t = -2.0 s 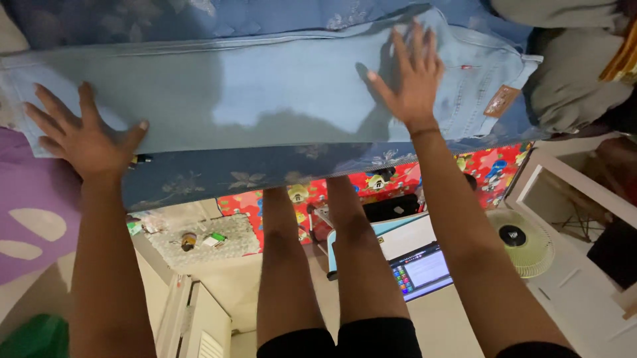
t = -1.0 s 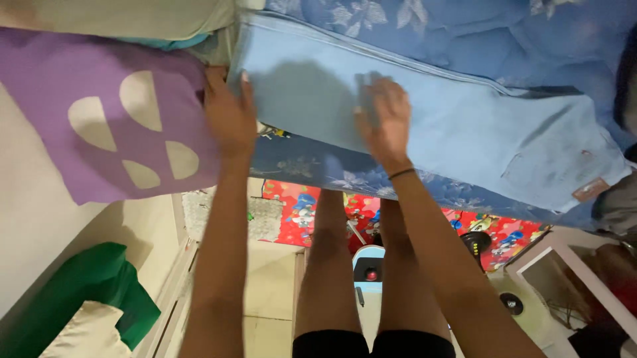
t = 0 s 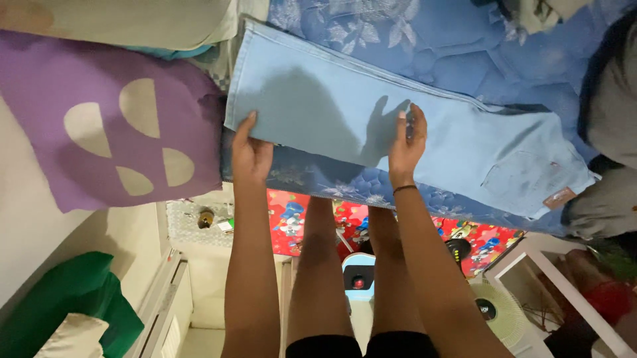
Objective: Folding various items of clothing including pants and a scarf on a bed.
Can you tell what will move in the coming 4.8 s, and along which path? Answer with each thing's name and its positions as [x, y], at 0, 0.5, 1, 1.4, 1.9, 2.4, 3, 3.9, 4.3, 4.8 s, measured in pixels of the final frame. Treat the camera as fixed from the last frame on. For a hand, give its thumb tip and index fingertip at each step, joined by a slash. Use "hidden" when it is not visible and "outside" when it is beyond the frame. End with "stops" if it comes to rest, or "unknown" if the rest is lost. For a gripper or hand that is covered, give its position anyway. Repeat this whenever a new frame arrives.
light blue jeans: [398, 129] [311, 118] [414, 152] [427, 129] [435, 139] [446, 139] [436, 138] [469, 154] [492, 159] [501, 169]
left hand: [253, 117]/[254, 106] [152, 169]/[146, 129] [454, 276]/[467, 228] [441, 202]/[446, 171] [405, 162]/[408, 122] [386, 165]/[410, 99] [370, 131]/[357, 107] [458, 194]/[446, 157] [504, 220]/[509, 186] [521, 235]/[532, 205]
right hand: [403, 115]/[409, 105] [321, 109]/[334, 87] [460, 157]/[423, 131] [497, 170]/[491, 159] [514, 179]/[515, 174] [488, 166]/[519, 152] [470, 131]/[458, 110] [460, 136]/[439, 117] [451, 144]/[444, 131] [542, 185]/[539, 170]

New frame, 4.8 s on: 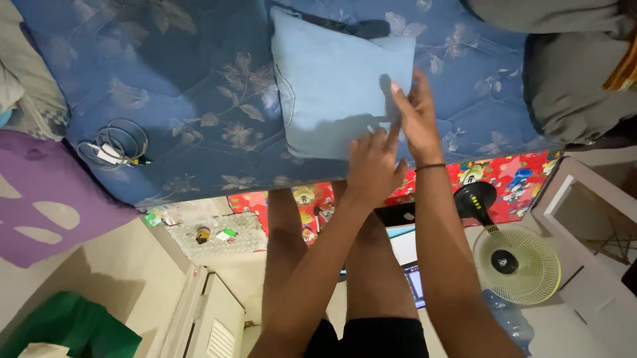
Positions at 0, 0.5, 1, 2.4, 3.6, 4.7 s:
light blue jeans: [340, 89] [339, 84] [330, 102] outside outside outside
navy shorts with yellow trim: hidden hidden outside outside outside [307, 232]
left hand: [397, 158]/[388, 117] [364, 176]/[350, 138] [308, 147]/[288, 144] outside [527, 103]/[539, 113] outside
right hand: [402, 85]/[405, 69] [363, 62]/[394, 26] [362, 107]/[366, 98] outside [581, 167]/[588, 149] outside

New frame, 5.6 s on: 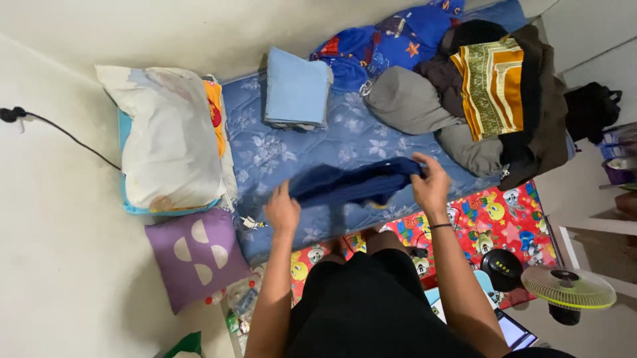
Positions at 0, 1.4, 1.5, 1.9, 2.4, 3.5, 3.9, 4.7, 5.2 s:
navy shorts with yellow trim: [356, 183] [364, 168] [363, 159] [364, 152] [359, 177] [342, 171] [377, 193] [396, 189] [400, 192]
left hand: [293, 200]/[289, 176] [310, 164]/[311, 152] [309, 157]/[312, 144] [339, 220]/[335, 222] [347, 231]/[342, 232] [353, 220]/[344, 210] [386, 229]/[381, 221] [381, 215]/[377, 214] [358, 242]/[352, 244]
right hand: [412, 175]/[412, 159] [431, 148]/[424, 141] [433, 143]/[427, 137] [426, 200]/[419, 190] [403, 206]/[413, 205] [375, 215]/[365, 203] [423, 225]/[401, 216] [442, 228]/[424, 216] [444, 192]/[439, 176]

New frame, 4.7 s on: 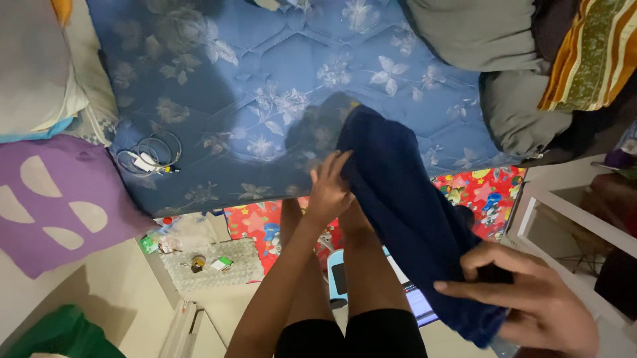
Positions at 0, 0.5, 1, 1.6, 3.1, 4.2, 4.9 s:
navy shorts with yellow trim: [413, 219] [412, 209] [312, 132] [319, 128] [324, 122] [327, 127] [326, 132]
left hand: [350, 194]/[344, 190] [302, 226]/[292, 223] [252, 160]/[234, 158] [261, 144]/[257, 157] [314, 160]/[301, 145] [284, 115]/[282, 104] [278, 111]/[278, 109]
right hand: [477, 324]/[448, 284] [489, 214]/[490, 175] [359, 142]/[365, 124] [356, 126]/[374, 106] [360, 133]/[375, 126] [359, 99]/[364, 94] [323, 168]/[327, 165]

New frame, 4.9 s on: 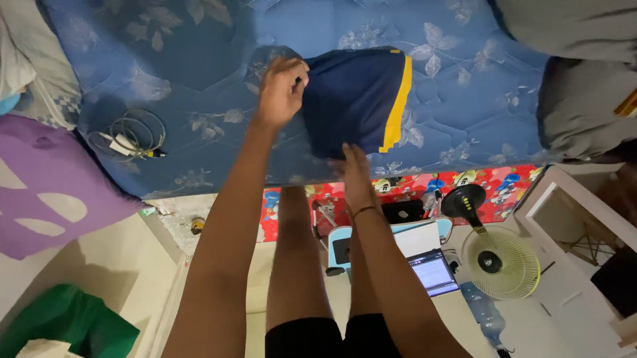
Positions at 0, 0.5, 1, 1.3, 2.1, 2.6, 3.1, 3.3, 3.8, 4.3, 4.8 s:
navy shorts with yellow trim: [353, 101] [355, 101] [358, 86] [358, 93] outside outside outside stops
orange and green patterned scarf: [628, 104] [628, 104] [628, 104] [628, 104] [628, 104] [628, 104] [628, 104] [628, 104] outside hidden hidden
left hand: [302, 78]/[304, 76] [305, 61]/[302, 60] [311, 70]/[302, 86] [333, 116]/[326, 108] unknown
right hand: [347, 147]/[351, 142] [377, 133]/[387, 138] [396, 74]/[403, 73] [378, 99]/[380, 100] outside outside [490, 28]/[537, 12] [598, 112]/[595, 121] [617, 115]/[609, 115] outside outside

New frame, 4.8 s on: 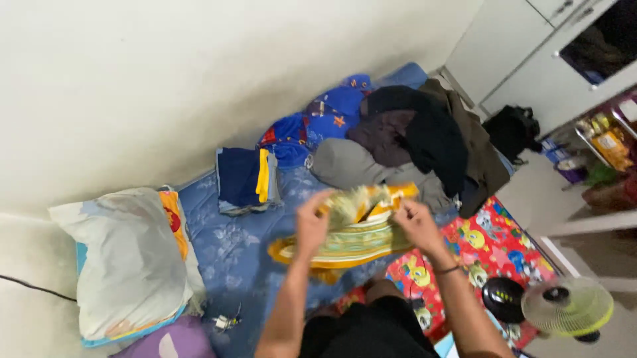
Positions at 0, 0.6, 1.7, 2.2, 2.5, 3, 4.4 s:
orange and green patterned scarf: [350, 229] [355, 202] [370, 272] [370, 273] [373, 236] [454, 209] outside
left hand: [329, 207]/[331, 190] [274, 160]/[269, 156] [395, 209]/[397, 208] [392, 211]/[393, 206] [380, 186]/[375, 187] [418, 168]/[417, 167] outside
right hand: [398, 211]/[401, 217] [468, 244]/[479, 236] [416, 201]/[407, 203] [397, 208]/[407, 196] [387, 280]/[390, 256] [503, 222]/[526, 218] outside

